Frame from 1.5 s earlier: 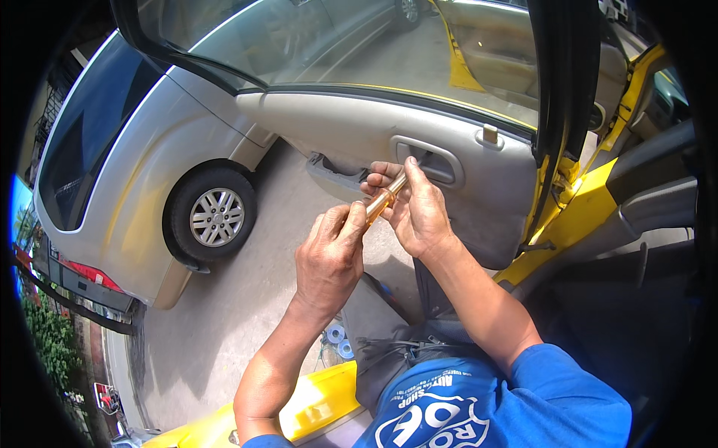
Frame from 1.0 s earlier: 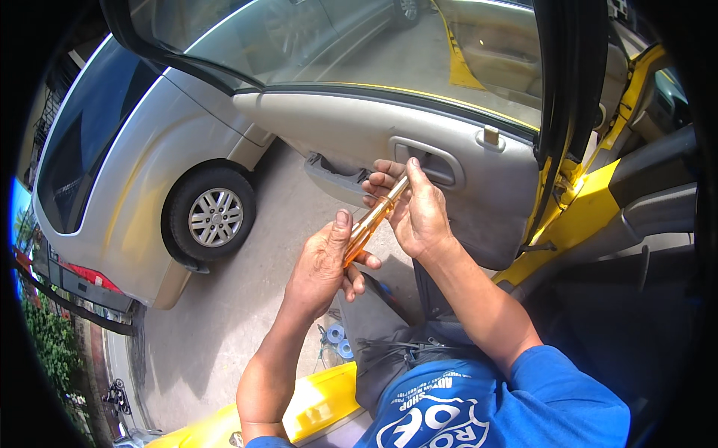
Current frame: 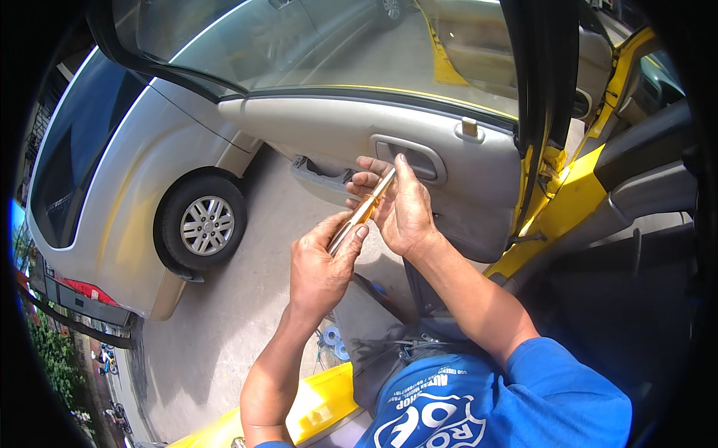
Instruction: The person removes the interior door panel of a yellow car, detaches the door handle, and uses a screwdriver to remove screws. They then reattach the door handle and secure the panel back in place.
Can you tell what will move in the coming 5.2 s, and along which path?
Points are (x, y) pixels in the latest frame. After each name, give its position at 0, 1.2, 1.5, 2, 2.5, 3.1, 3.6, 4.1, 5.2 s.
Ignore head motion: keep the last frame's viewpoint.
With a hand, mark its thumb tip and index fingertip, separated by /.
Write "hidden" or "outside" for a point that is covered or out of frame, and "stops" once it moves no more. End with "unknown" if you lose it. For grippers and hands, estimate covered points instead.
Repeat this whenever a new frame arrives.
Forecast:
orange-handled screwdriver: (369, 205) (366, 217) (368, 208) (367, 215) (369, 214) (361, 211) (372, 196) (379, 185) (350, 259)
gray interior door panel: (387, 155) (387, 155) (387, 155) (387, 155) (387, 155) (387, 155) (387, 155) (387, 155) (390, 176)
left hand: (362, 234)/(353, 217) (356, 230)/(353, 220) (365, 227)/(354, 211) (358, 224)/(365, 220) (363, 220)/(371, 226) (352, 215)/(360, 210) (361, 230)/(354, 193) (370, 223)/(359, 193) (367, 274)/(362, 276)
right hand: (403, 156)/(362, 161) (396, 174)/(354, 184) (400, 160)/(363, 169) (391, 166)/(360, 179) (395, 162)/(359, 173) (395, 161)/(353, 170) (400, 161)/(358, 165) (407, 155)/(368, 157) (474, 267)/(487, 263)

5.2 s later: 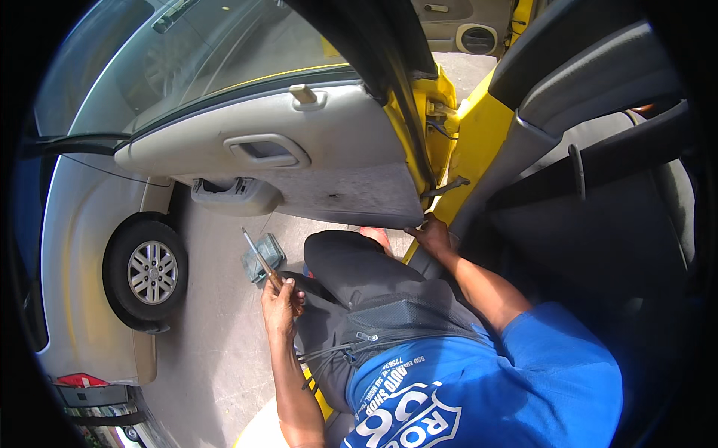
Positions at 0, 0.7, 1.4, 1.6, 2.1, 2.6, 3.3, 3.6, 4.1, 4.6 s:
orange-handled screwdriver: (267, 267) (305, 270) (302, 272) (300, 259) (319, 209) (313, 207) (310, 245) (313, 243) (311, 242) (321, 232)
gray interior door panel: (294, 166) (283, 170) (281, 165) (279, 161) (283, 165) (290, 162) (279, 169) (278, 171) (274, 182) (272, 167)
left hand: (289, 276)/(285, 280) (323, 281)/(319, 284) (320, 289)/(317, 292) (320, 267)/(315, 272) (346, 188)/(335, 198) (332, 193)/(332, 199) (315, 230)/(323, 229) (319, 230)/(328, 229) (320, 228)/(327, 226) (341, 219)/(342, 217)
right hand: (406, 231)/(420, 222) (392, 222)/(394, 209) (393, 211)/(411, 206) (398, 209)/(424, 202) (376, 305)/(384, 294) (395, 248)/(403, 245) (391, 234)/(394, 229) (398, 231)/(402, 226) (399, 229)/(408, 231) (392, 225)/(402, 223)

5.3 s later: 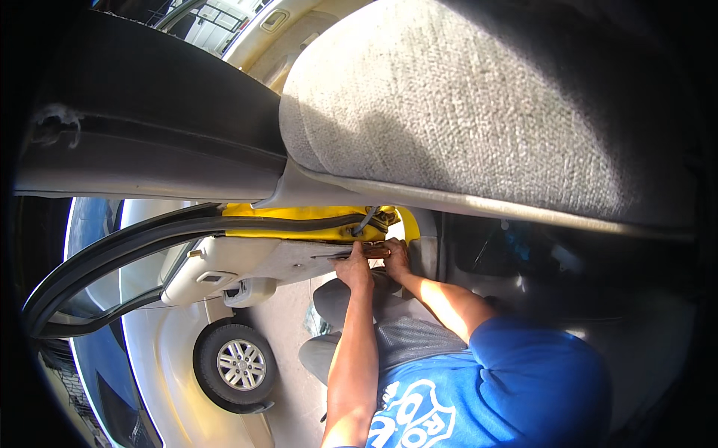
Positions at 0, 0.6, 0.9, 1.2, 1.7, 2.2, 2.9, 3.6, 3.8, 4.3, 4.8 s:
orange-handled screwdriver: (352, 255) (360, 260) (360, 260) (361, 257) (361, 273) (339, 324) (335, 277) (331, 265) (334, 263) (325, 286) (335, 309)
gray interior door panel: (258, 262) (255, 261) (257, 263) (250, 262) (254, 259) (264, 255) (269, 250) (277, 245) (279, 236) (268, 253) (266, 247)
left hand: (358, 239)/(336, 248) (358, 247)/(337, 252) (352, 244)/(340, 246) (351, 241)/(339, 242) (357, 255)/(353, 255) (330, 310)/(333, 302) (325, 266)/(322, 261) (322, 255)/(329, 251) (322, 255)/(331, 249) (311, 275)/(317, 266) (328, 289)/(337, 279)
right hand: (382, 253)/(380, 248) (366, 262)/(371, 249) (366, 259)/(373, 245) (367, 258)/(376, 248) (378, 249)/(383, 245) (384, 248)/(397, 219) (387, 246)/(399, 218) (393, 280)/(397, 276) (397, 268)/(401, 264) (398, 253)/(404, 248) (397, 251)/(396, 232)

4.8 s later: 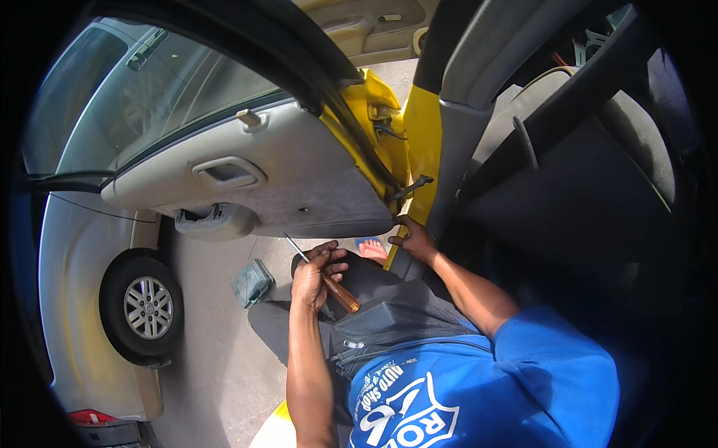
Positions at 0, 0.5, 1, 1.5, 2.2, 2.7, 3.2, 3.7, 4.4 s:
orange-handled screwdriver: (321, 276) (340, 255) (344, 226) (343, 232) (333, 234) (331, 235) (343, 222) (270, 288) (313, 244)
gray interior door panel: (269, 177) (265, 188) (264, 191) (261, 189) (247, 190) (245, 189) (257, 186) (257, 184) (239, 165)
left hand: (323, 251)/(332, 243) (349, 232)/(348, 224) (369, 209)/(329, 213) (361, 214)/(327, 212) (349, 215)/(316, 214) (343, 212)/(313, 208) (366, 201)/(333, 204) (262, 268)/(264, 260) (242, 245)/(260, 237)
right hand: (389, 240)/(392, 222) (368, 245)/(369, 229) (372, 254)/(368, 245) (380, 251)/(363, 240) (361, 246)/(354, 247) (363, 244)/(354, 243) (373, 237)/(373, 222) (376, 227)/(385, 236) (317, 254)/(314, 242)

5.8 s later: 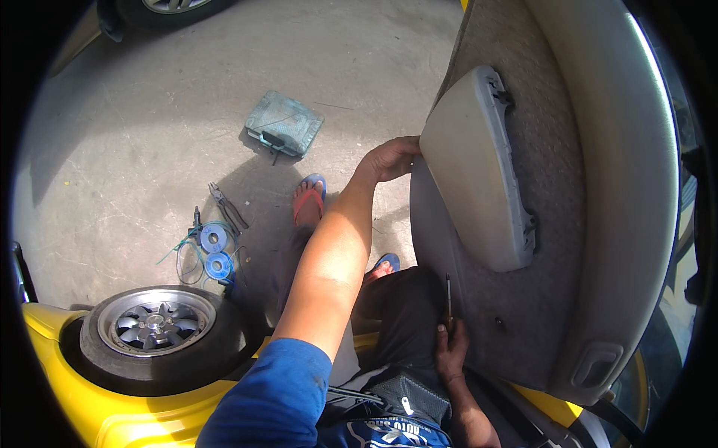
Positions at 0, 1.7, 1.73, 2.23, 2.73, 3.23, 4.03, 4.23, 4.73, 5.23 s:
orange-handled screwdriver: (450, 317) (452, 322) (453, 321) (445, 316) (404, 291) (410, 302) (386, 195) (346, 168) (268, 204) (271, 203)
gray interior door panel: (544, 196) (547, 200) (547, 200) (543, 201) (539, 152) (536, 134) (565, 131) (587, 130) (589, 104) (557, 110)
left hand: (429, 149)/(438, 143) (432, 140)/(440, 148) (432, 140)/(440, 148) (429, 142)/(434, 137) (423, 161)/(428, 149) (425, 173)/(424, 165) (414, 161)/(411, 154) (417, 164)/(416, 157) (428, 172)/(429, 169) (435, 182)/(440, 174)
right hand: (441, 326)/(446, 320) (442, 328)/(446, 324) (443, 329)/(446, 325) (438, 324)/(444, 314) (407, 307)/(412, 293) (410, 312)/(416, 303) (380, 207)/(386, 199) (369, 196)/(371, 185) (284, 227)/(295, 206) (290, 226)/(303, 221)

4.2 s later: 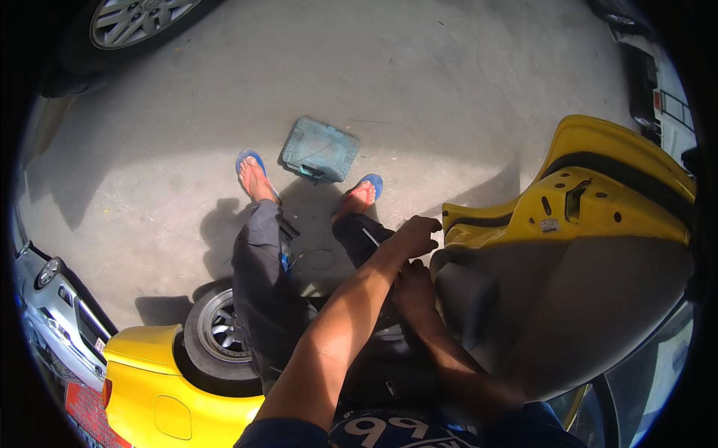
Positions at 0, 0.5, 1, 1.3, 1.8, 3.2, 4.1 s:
orange-handled screwdriver: (380, 246) (328, 289) (329, 282) (332, 270) (341, 270) (417, 251) (644, 135)
gray interior door panel: (550, 311) (537, 331) (507, 330) (503, 323) (507, 308) (549, 325) (567, 310)
left hand: (435, 246)/(438, 228) (439, 264)/(444, 250) (442, 272)/(450, 259) (439, 268)/(450, 255) (464, 282)/(480, 265) (432, 247)/(417, 196) (661, 171)/(639, 165)
right hand: (395, 277)/(398, 264) (342, 313)/(346, 292) (344, 307)/(351, 295) (345, 301)/(353, 289) (343, 294)/(357, 274) (410, 300)/(424, 272) (601, 433)/(609, 404)

